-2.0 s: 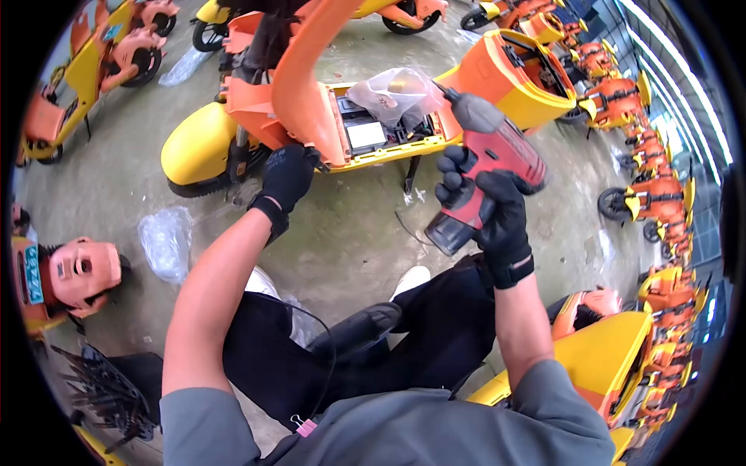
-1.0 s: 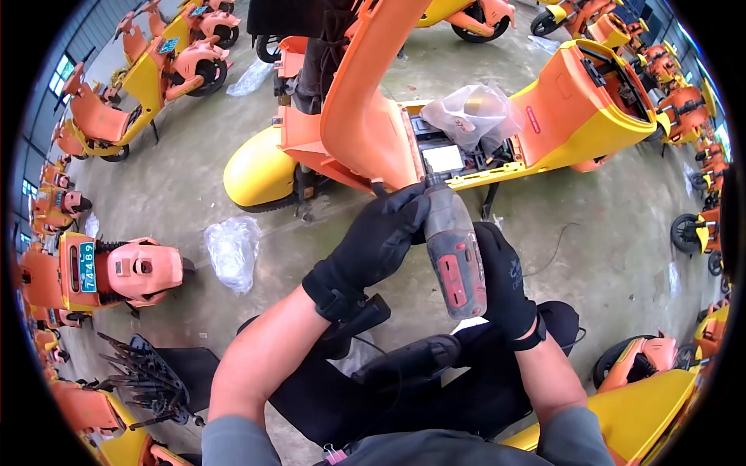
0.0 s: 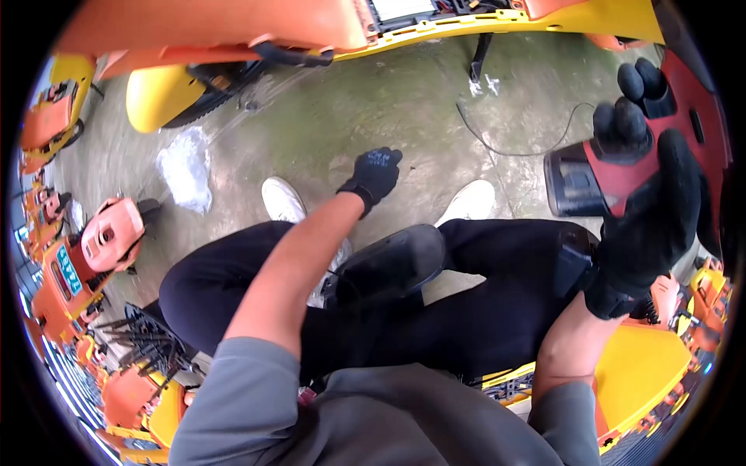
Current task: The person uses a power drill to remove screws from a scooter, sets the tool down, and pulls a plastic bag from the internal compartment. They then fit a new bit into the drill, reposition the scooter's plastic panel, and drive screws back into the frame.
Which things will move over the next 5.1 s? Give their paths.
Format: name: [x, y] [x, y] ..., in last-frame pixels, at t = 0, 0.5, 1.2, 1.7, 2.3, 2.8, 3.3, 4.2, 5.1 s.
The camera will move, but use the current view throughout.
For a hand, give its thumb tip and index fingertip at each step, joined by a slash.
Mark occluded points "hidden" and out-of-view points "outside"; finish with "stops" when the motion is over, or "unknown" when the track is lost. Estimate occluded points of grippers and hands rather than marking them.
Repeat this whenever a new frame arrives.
red and grey cordless drill: [664, 146] [646, 98] [634, 109] [648, 117] [656, 120] [648, 117] [606, 120] [615, 117] [523, 134]
left hand: [396, 167]/[395, 161] [410, 168]/[413, 165] outside outside outside outside outside outside [285, 87]/[318, 77]
right hand: [677, 139]/[653, 80] [658, 147]/[624, 93] [643, 141]/[576, 98] [653, 143]/[602, 101] [663, 144]/[620, 104] [658, 148]/[608, 106] [621, 153]/[577, 111] [619, 138]/[582, 104] [492, 198]/[448, 138]

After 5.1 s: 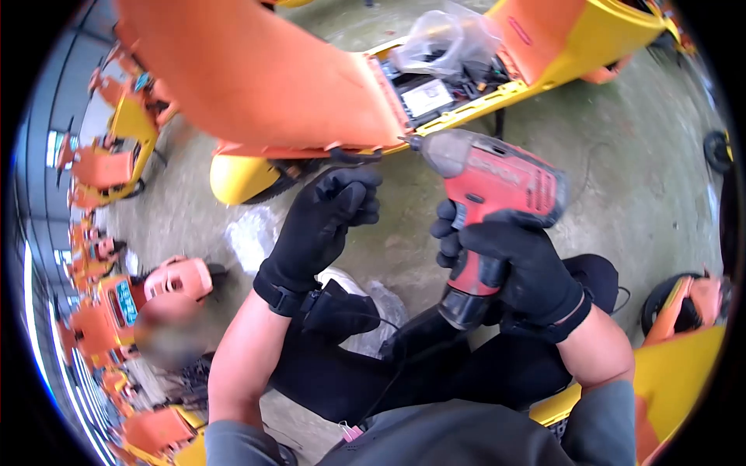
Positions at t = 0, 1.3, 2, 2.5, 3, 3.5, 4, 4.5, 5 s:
red and grey cordless drill: [490, 192] [430, 281] [412, 293] [438, 261] [411, 231] [411, 210] [408, 201] [397, 193] [396, 195]
small dark screw: hidden [293, 221] [312, 224] hidden hidden hidden hidden hidden hidden
left hand: [357, 182]/[374, 175] [268, 219]/[302, 200] [289, 215]/[316, 207] [340, 210]/[351, 209] [370, 179]/[375, 171] [377, 162]/[377, 153] [375, 152]/[376, 146] [347, 157]/[342, 145] [327, 143]/[324, 140]
right hand: [473, 231]/[451, 204] [411, 287]/[408, 254] [418, 285]/[397, 249] [439, 271]/[429, 242] [415, 238]/[398, 212] [414, 209]/[403, 190] [413, 202]/[403, 183] [408, 201]/[399, 181] [406, 201]/[399, 184]

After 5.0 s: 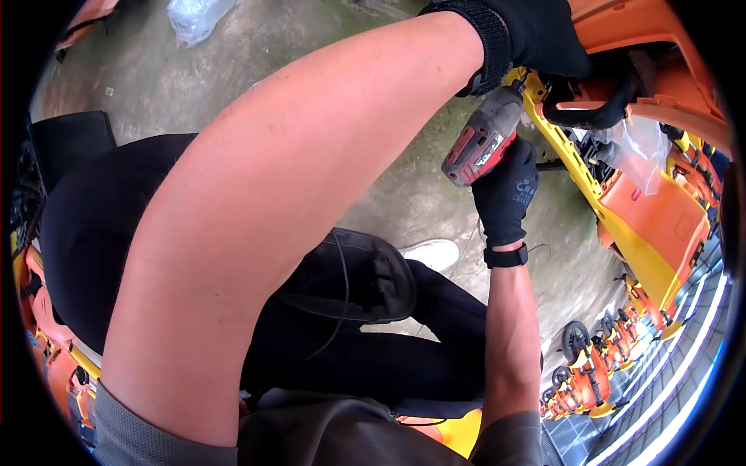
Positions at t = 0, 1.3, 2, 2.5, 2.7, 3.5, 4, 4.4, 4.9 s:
red and grey cordless drill: [484, 137] [479, 135] [469, 142] [469, 143] [471, 146] [471, 132] [464, 139] [461, 171] [564, 267]
left hand: [583, 61]/[554, 31] [590, 65]/[567, 32] [599, 63]/[583, 47] [596, 67]/[580, 52] [586, 59]/[560, 39] [577, 70]/[549, 48] [589, 74]/[563, 43] [561, 61]/[562, 45] [472, 171]/[460, 152]
right hand: [483, 153]/[506, 140] [459, 143]/[494, 131] [473, 137]/[468, 126] [485, 154]/[470, 127] [481, 147]/[463, 125] [464, 129]/[480, 124] [442, 141]/[477, 134] [443, 194]/[464, 174] [560, 289]/[562, 280]

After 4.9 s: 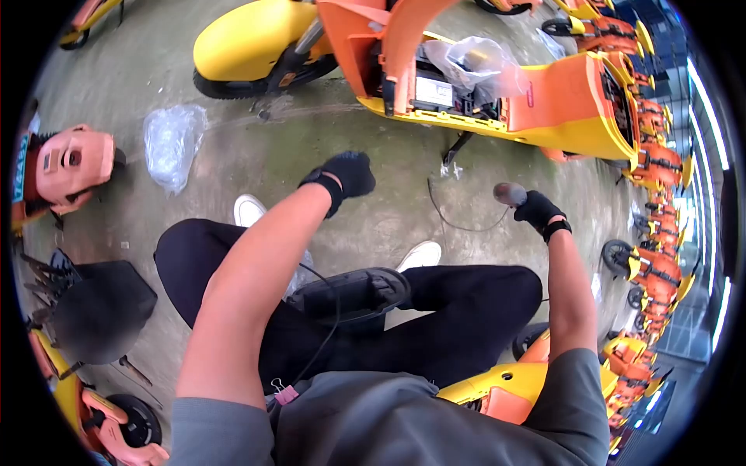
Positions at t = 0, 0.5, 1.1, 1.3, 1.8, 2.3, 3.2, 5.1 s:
red and grey cordless drill: [511, 195] [491, 262] [469, 319] [469, 321] [468, 323] hidden hidden hidden
black plastic seat bucket: [350, 297] [371, 290] [362, 289] [360, 289] [353, 288] [392, 281] [465, 257] [457, 252]
left hand: [370, 176]/[360, 171] [386, 318]/[374, 306] [363, 308]/[357, 303] [356, 301]/[354, 297] [380, 322]/[374, 323] [436, 296]/[422, 293] [502, 251]/[496, 247] [488, 114]/[479, 114]
right hand: [520, 212]/[519, 205] [479, 306]/[482, 310] [459, 324]/[458, 326] [458, 325]/[456, 326] [458, 327]/[457, 330] [471, 313]/[471, 304] [515, 296]/[511, 290] [682, 208]/[673, 192]

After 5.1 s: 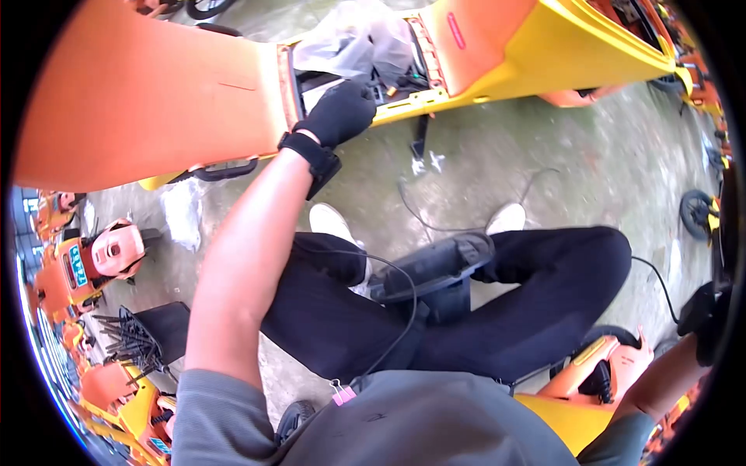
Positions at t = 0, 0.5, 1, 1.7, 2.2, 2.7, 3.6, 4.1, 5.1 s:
red and grey cordless drill: hidden [592, 91] [560, 103] [541, 101] [543, 110] [534, 104] [515, 104] [502, 98] [495, 94]
clear plastic bag of screws: [356, 42] [366, 38] [378, 39] [337, 39] [336, 52] [334, 54] [336, 52] [338, 48] [349, 46]
left hand: [369, 99]/[366, 103] [334, 45]/[342, 41] [365, 7]/[354, 9] [391, 38]/[392, 30] [393, 45]/[385, 44] [392, 48]/[383, 50] [390, 49]/[384, 52] [375, 41]/[373, 42] [349, 52]/[360, 46]

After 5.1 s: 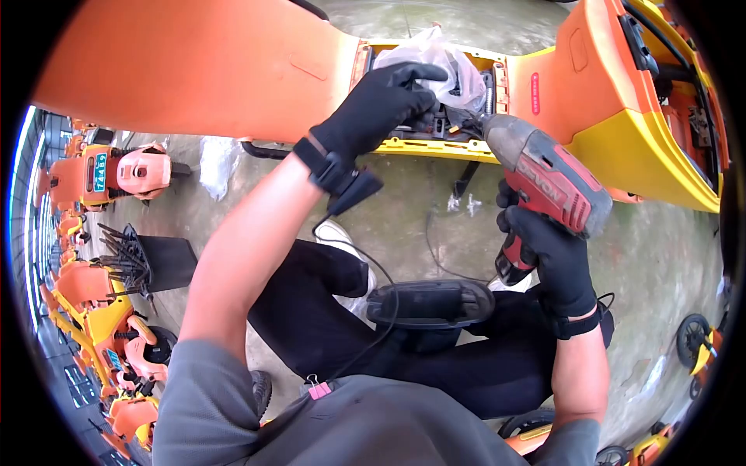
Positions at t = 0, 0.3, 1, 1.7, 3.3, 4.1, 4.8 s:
red and grey cordless drill: [543, 184] [514, 208] [511, 208] [522, 223] [528, 193] [364, 121] [354, 120]
small dark screw: hidden [385, 128] [409, 139] [414, 153] [436, 140] [325, 149] [331, 148]
left hand: [431, 93]/[442, 89] [372, 119]/[400, 112] [397, 134]/[417, 131] [402, 138]/[417, 144] [424, 210]/[422, 202] [435, 294]/[446, 279] [423, 292]/[435, 280]
right hand: [518, 215]/[517, 180] [486, 248]/[482, 204] [478, 249]/[480, 206] [498, 253]/[499, 227] [504, 238]/[497, 201] [369, 146]/[371, 137] [364, 140]/[363, 131]

